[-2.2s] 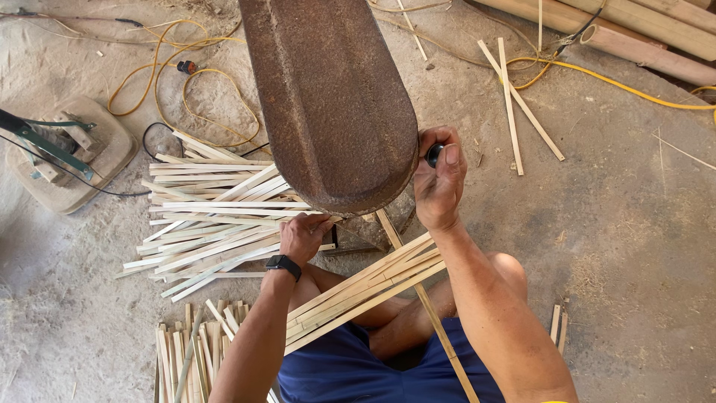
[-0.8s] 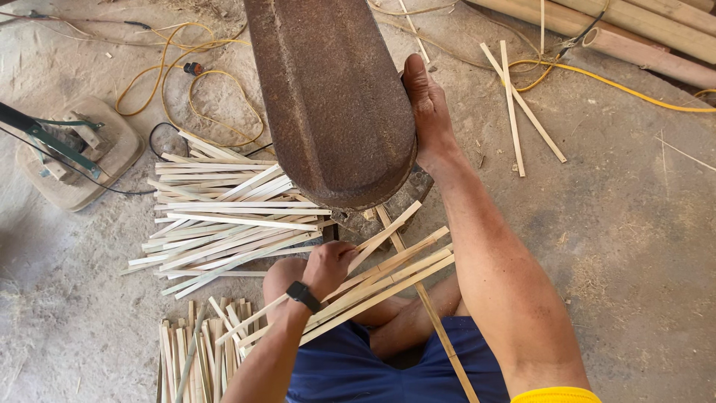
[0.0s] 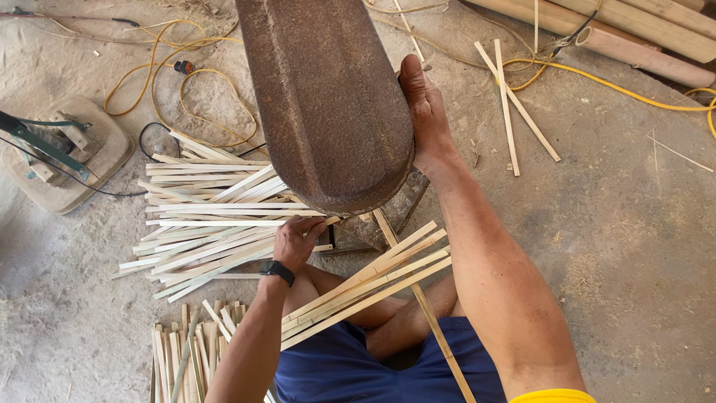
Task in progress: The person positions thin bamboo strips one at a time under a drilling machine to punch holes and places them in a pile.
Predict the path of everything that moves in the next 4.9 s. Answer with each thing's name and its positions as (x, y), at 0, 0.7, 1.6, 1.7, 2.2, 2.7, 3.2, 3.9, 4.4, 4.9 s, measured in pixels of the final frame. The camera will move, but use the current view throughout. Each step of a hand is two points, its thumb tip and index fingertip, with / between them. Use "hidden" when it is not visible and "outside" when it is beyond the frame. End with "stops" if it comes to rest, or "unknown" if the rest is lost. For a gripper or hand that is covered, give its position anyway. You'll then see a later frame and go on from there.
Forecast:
drill press lever with black knob: hidden (424, 127) (434, 156) (434, 157) hidden hidden hidden hidden (425, 124) (425, 133)
thin bamboo strip: hidden hidden hidden hidden (343, 286) (336, 288) (282, 274) (246, 255) (247, 254) (244, 249)
left hand: (323, 224)/(322, 218) (324, 224)/(323, 218) (324, 224)/(322, 218) (324, 224)/(322, 218) (319, 225)/(319, 220) (379, 276)/(375, 261) (336, 246)/(341, 241) (319, 226)/(317, 221) (320, 224)/(318, 221) (328, 218)/(324, 216)
right hand: (416, 69)/(380, 103) (444, 121)/(410, 123) (451, 151)/(426, 149) (454, 153)/(427, 152) (416, 63)/(383, 102) (416, 64)/(383, 100) (416, 63)/(389, 102) (419, 68)/(387, 103) (446, 123)/(410, 124) (445, 130)/(413, 131)

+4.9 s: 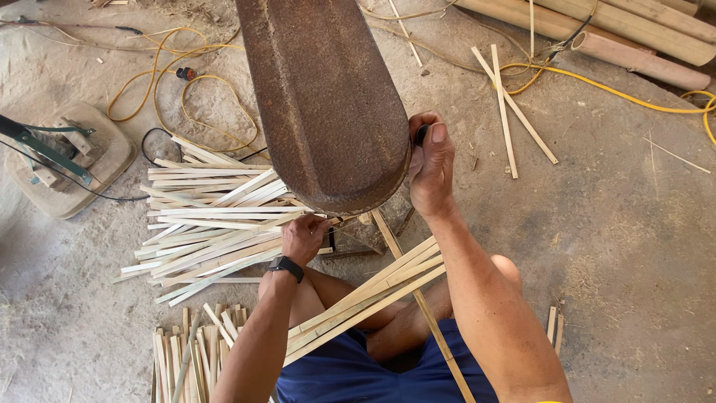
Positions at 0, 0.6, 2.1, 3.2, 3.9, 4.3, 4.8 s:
drill press lever with black knob: (421, 135) (427, 145) (429, 162) hidden hidden hidden hidden
thin bamboo strip: hidden hidden hidden (347, 301) (272, 273) (252, 259) (248, 258)
left hand: (328, 222)/(323, 220) (328, 221)/(325, 220) (328, 221)/(324, 221) (316, 232)/(310, 220) (330, 252)/(330, 243) (316, 233)/(312, 227) (317, 231)/(315, 224)
right hand: (440, 133)/(409, 134) (443, 140)/(416, 141) (444, 158)/(420, 158) (411, 73)/(386, 111) (413, 74)/(376, 98) (413, 76)/(374, 99) (427, 89)/(399, 94)

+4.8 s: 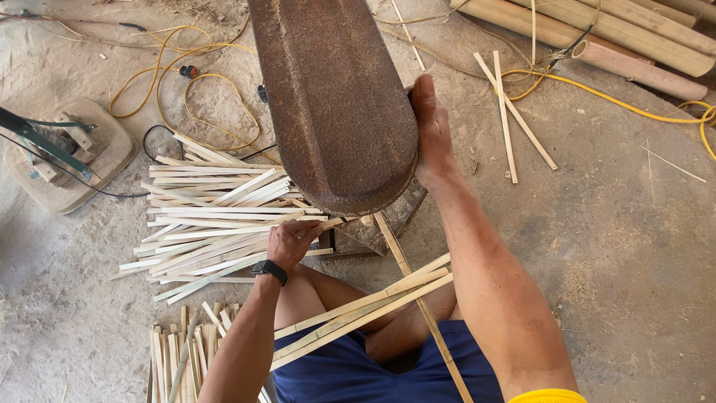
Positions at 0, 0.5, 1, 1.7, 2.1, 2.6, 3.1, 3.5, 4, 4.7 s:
drill press lever with black knob: hidden (429, 136) (432, 144) (425, 155) hidden hidden hidden hidden hidden hidden
thin bamboo strip: (249, 254) (250, 252) (250, 249) (253, 249) (278, 236) hidden hidden hidden hidden hidden
thin bamboo strip: (349, 306) (349, 306) (349, 306) (349, 306) (349, 306) (349, 306) (357, 305) (351, 301) (317, 264) (308, 262)
left hand: (319, 229)/(316, 222) (327, 226)/(324, 220) (336, 222)/(334, 218) (331, 226)/(329, 222) (325, 230)/(321, 225) (325, 260)/(324, 257) (367, 299)/(364, 295) (361, 297)/(357, 294) (322, 262)/(322, 250) (320, 246)/(320, 235)
right hand: (436, 90)/(406, 95) (446, 134)/(415, 136) (451, 142)/(422, 141) (439, 151)/(410, 151) (390, 67)/(377, 113) (380, 71)/(362, 110) (370, 78)/(354, 120) (371, 79)/(353, 119) stops

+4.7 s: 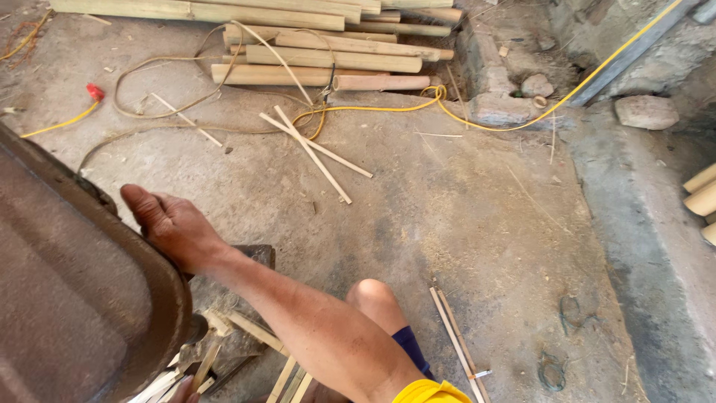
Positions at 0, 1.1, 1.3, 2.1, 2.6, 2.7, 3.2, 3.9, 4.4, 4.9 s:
drill press lever with black knob: hidden hidden hidden (214, 245) (213, 254) (215, 257) (224, 261) (205, 245) hidden hidden
thin bamboo strip: (192, 390) outside outside (159, 396) (182, 366) (184, 367) (187, 366) (185, 363) hidden hidden
thin bamboo strip: hidden outside outside outside outside outside outside outside (267, 399) (261, 390)
left hand: (198, 363)/(193, 352) (202, 358)/(195, 354) (205, 355)/(194, 350) (200, 356)/(186, 348) (198, 355)/(192, 353) (200, 355)/(193, 354) (197, 351)/(190, 351) (198, 348)/(192, 346) (211, 348)/(206, 345) (251, 357)/(248, 352)
right hand: (132, 193)/(136, 234) (180, 188)/(184, 227) (186, 190)/(186, 227) (228, 229)/(201, 250) (227, 247)/(201, 269) (229, 249)/(201, 270) (241, 256)/(209, 275) (217, 228)/(202, 258) (149, 199)/(165, 248) (138, 196)/(154, 244)

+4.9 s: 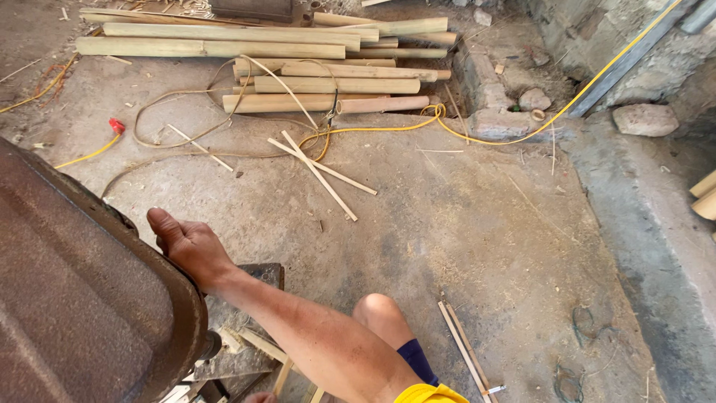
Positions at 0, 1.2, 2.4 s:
thin bamboo strip: (274, 395) outside outside
left hand: (268, 366)/(266, 362) (219, 375)/(220, 375) (220, 369)/(217, 371)
right hand: (155, 213)/(171, 256) (199, 205)/(182, 238) (259, 247)/(238, 262)

